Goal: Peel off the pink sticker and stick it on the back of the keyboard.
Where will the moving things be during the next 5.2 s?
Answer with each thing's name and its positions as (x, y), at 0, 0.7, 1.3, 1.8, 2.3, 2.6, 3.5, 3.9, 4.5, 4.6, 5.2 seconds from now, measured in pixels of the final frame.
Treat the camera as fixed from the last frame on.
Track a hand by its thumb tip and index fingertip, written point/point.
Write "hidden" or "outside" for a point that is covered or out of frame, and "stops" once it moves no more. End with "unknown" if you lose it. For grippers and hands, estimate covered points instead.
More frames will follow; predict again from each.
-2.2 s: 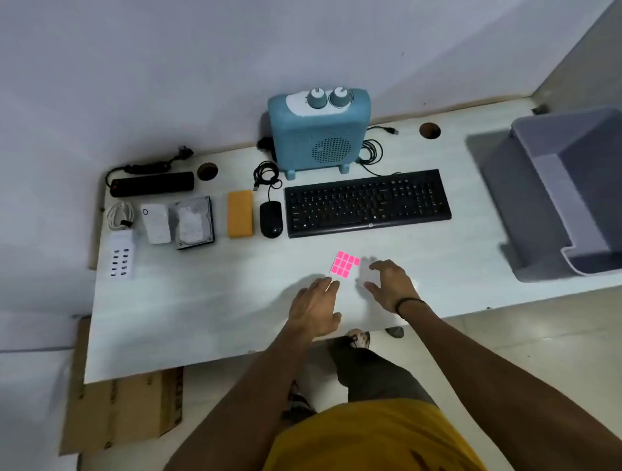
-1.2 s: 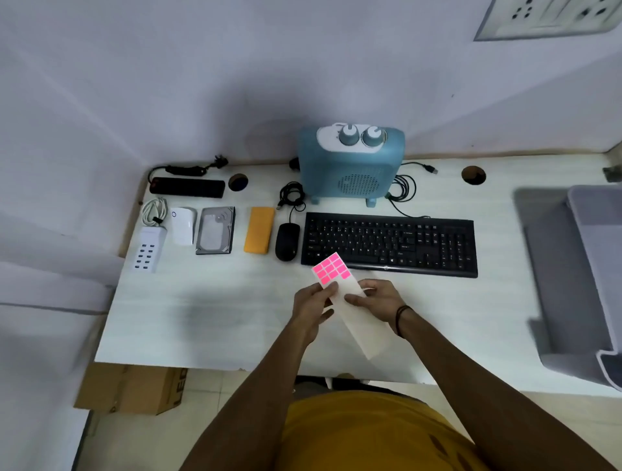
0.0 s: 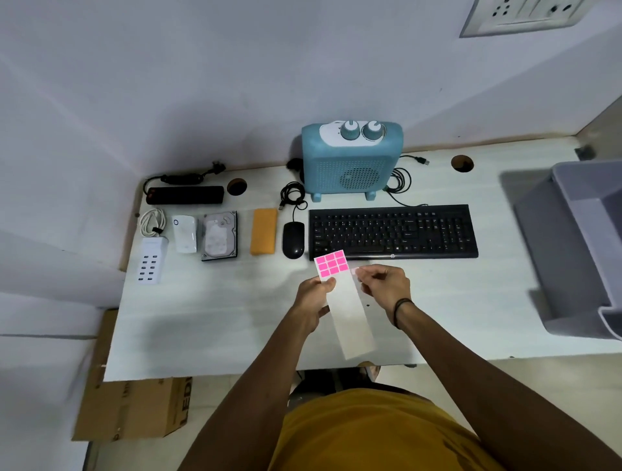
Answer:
black wired keyboard: (393, 232) (393, 232) (395, 229) (395, 229) (400, 240) (408, 250) (393, 255) stops
small pink sticker: (357, 271) (359, 268) (377, 225) (385, 215) (386, 215) (377, 235) (361, 255) stops
left hand: (333, 281)/(337, 281) (317, 288)/(307, 285) (342, 243)/(341, 203) (345, 239)/(340, 209) (341, 240)/(342, 235) (348, 259)/(348, 251) (324, 276)/(337, 266) (347, 264)/(346, 260) (359, 252)/(349, 253) (355, 255)/(348, 255) (345, 262)/(353, 263)
right hand: (359, 271)/(358, 271) (357, 268)/(359, 266) (377, 226)/(380, 226) (384, 216)/(388, 217) (387, 217)/(388, 218) (380, 235)/(380, 236) (358, 256)/(374, 248) (360, 252)/(379, 247) (365, 255)/(387, 247) (374, 256)/(391, 247) (426, 262)/(441, 252)

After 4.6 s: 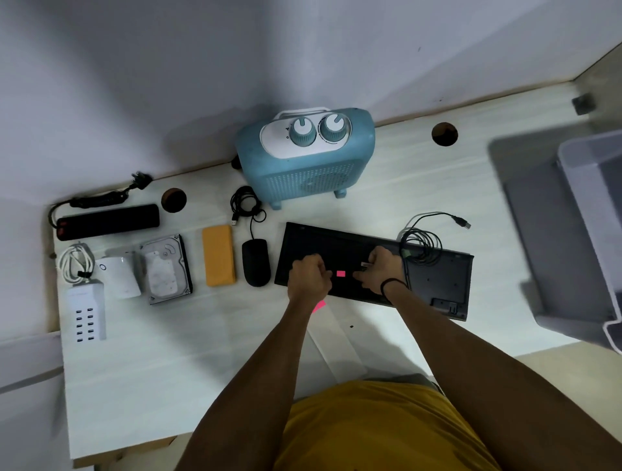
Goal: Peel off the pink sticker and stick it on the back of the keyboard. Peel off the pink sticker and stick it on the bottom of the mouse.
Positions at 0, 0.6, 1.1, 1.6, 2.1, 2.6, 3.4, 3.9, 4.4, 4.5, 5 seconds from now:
white sheet of pink stickers: (333, 341) (333, 341) (333, 341) (333, 341) (333, 341) (333, 341) (330, 347) (318, 347) (307, 353) (308, 358) (317, 356)
black wired keyboard: (374, 270) (373, 271) (385, 269) (375, 249) stops
left hand: (330, 275)/(323, 277) (320, 285)/(329, 284) (335, 290)/(337, 272) (331, 239)/(329, 239) (328, 230)/(322, 239) (332, 237)/(325, 220) (308, 370)/(309, 332) (295, 343)/(281, 330) (286, 340)/(282, 333) (288, 342)/(286, 334) (292, 346)/(292, 333)
right hand: (352, 276)/(371, 265) (412, 275)/(428, 260) (430, 238)/(429, 229) (383, 206)/(388, 198) (382, 282)/(365, 212) (375, 280)/(367, 206) (329, 337)/(342, 325) (312, 338)/(316, 334) (292, 336)/(292, 322) (290, 338)/(291, 326) (296, 334)/(294, 335)

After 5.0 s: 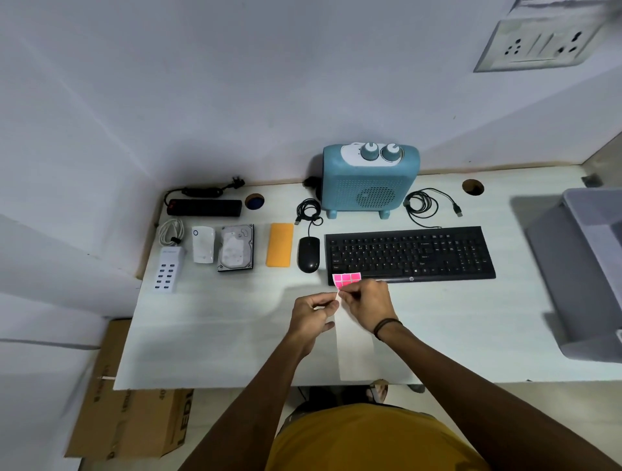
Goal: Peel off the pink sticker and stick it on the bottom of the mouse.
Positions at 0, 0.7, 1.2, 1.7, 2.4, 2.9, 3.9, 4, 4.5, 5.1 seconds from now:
white sheet of pink stickers: (353, 326) (331, 338) (330, 334) (330, 334) (330, 334) (330, 334) (330, 334) (330, 334) (330, 334) (311, 352)
small pink sticker: (339, 289) (340, 290) (347, 247) (341, 236) (313, 234) hidden hidden hidden hidden hidden
left hand: (337, 303)/(338, 295) (306, 323)/(302, 323) (317, 247)/(302, 240) (317, 240)/(307, 229) (304, 236)/(313, 226) (313, 236)/(315, 221) (322, 251)/(317, 230) (319, 252)/(309, 233) (320, 248)/(303, 238) (315, 252)/(302, 244)
right hand: (342, 293)/(339, 295) (342, 293)/(341, 292) (349, 250)/(348, 249) (341, 239)/(342, 237) (315, 234)/(318, 229) (310, 232)/(330, 229) (320, 222)/(318, 224) (313, 217)/(312, 218) (306, 215)/(312, 224) (319, 233)/(322, 229)

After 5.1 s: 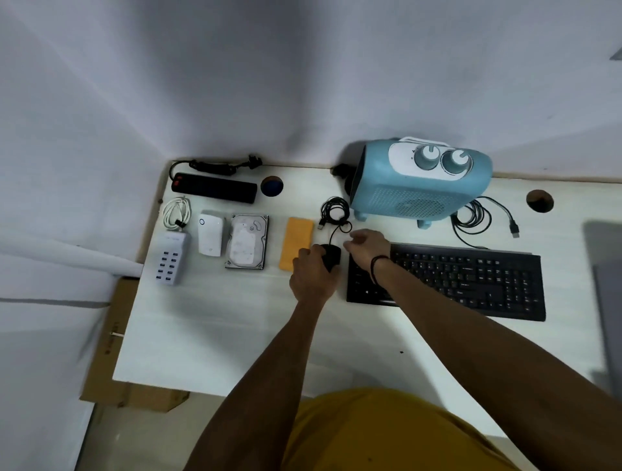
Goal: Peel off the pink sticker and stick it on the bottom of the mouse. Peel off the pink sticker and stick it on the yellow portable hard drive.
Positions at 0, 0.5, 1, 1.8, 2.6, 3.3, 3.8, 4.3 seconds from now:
white sheet of pink stickers: (318, 369) (301, 381) (307, 375) (320, 341) (329, 338) (307, 338) stops
small pink sticker: hidden hidden hidden (308, 310) (325, 305) (315, 278) (319, 253) (303, 226)
left hand: (337, 268)/(323, 255) (284, 380)/(270, 360) (271, 389)/(260, 382) (306, 334)/(311, 326) (309, 325)/(320, 317) (292, 307)/(277, 305) (310, 250)/(286, 225) (281, 234)/(285, 213)
right hand: (344, 247)/(348, 240) (310, 393)/(310, 353) (315, 391)/(314, 359) (321, 329)/(327, 318) (327, 308)/(327, 309) (317, 283)/(316, 282) (321, 253)/(321, 255) (305, 230)/(307, 224)

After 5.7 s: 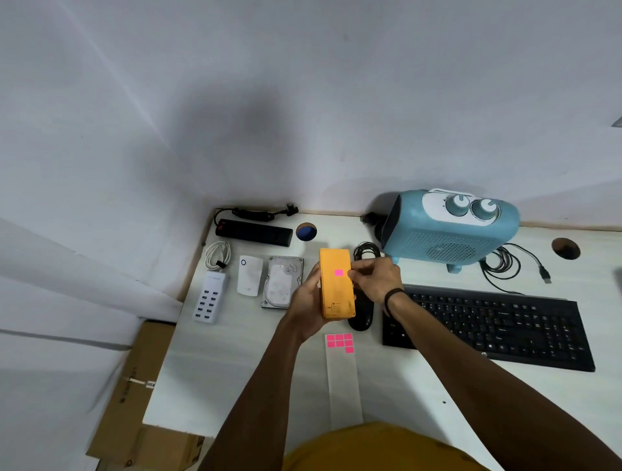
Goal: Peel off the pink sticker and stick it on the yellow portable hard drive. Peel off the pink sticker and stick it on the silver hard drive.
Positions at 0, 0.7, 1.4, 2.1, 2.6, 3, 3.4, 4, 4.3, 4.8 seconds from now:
white sheet of pink stickers: (343, 382) (343, 382) (343, 382) (343, 382) (333, 386) (331, 386) (342, 384) (331, 392) (339, 399) (340, 386)
yellow portable hard drive: (337, 284) (328, 286) (324, 281) (322, 292) stops
small pink sticker: (349, 350) (349, 350) (349, 350) (349, 350) (346, 349) (334, 340) (340, 334) (343, 343) (351, 348) (344, 340)
left hand: (323, 270)/(336, 262) (344, 288)/(316, 275) (337, 294)/(312, 281) (339, 393)/(331, 371) (338, 392)/(329, 368) (325, 355)/(323, 351) (333, 348)/(335, 346) (325, 361)/(326, 358) (316, 383)/(317, 375) (323, 382)/(313, 372)
right hand: (351, 272)/(351, 266) (355, 287)/(348, 270) (351, 289)/(346, 275) (351, 384)/(355, 387) (338, 372)/(344, 369) (338, 372)/(345, 364) (335, 346)/(341, 336) (343, 349)/(343, 350) (348, 359)/(348, 356) (338, 347)/(341, 341)

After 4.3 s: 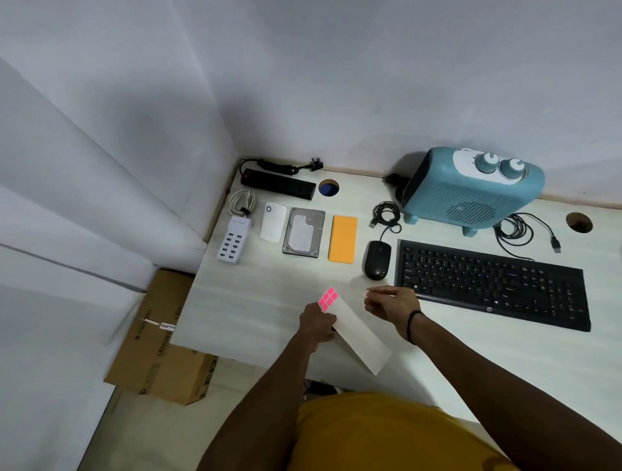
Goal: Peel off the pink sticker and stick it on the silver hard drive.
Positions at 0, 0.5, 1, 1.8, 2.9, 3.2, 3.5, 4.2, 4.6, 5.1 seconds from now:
silver hard drive: (304, 232) (304, 232) (304, 229) (335, 216) (331, 193) (341, 200) (342, 202) (337, 213) (324, 228) (309, 249)
small pink sticker: (367, 291) (361, 286) (354, 258) (355, 225) (341, 198) (331, 175) (331, 173) (317, 193) (309, 203) (304, 228)
left hand: (333, 319)/(334, 313) (339, 320)/(329, 312) (322, 241)/(292, 226) (352, 225)/(336, 217) (335, 204)/(329, 180) (340, 202)/(336, 179) (343, 206)/(338, 180) (326, 180)/(332, 193) (295, 198)/(313, 212) (294, 238)/(292, 233)
right hand: (366, 297)/(366, 295) (357, 288)/(360, 283) (351, 255)/(353, 251) (357, 218)/(356, 217) (342, 195)/(356, 182) (333, 171)/(356, 159) (332, 169)/(356, 158) (328, 182)/(341, 173) (324, 204)/(329, 197) (321, 247)/(325, 246)

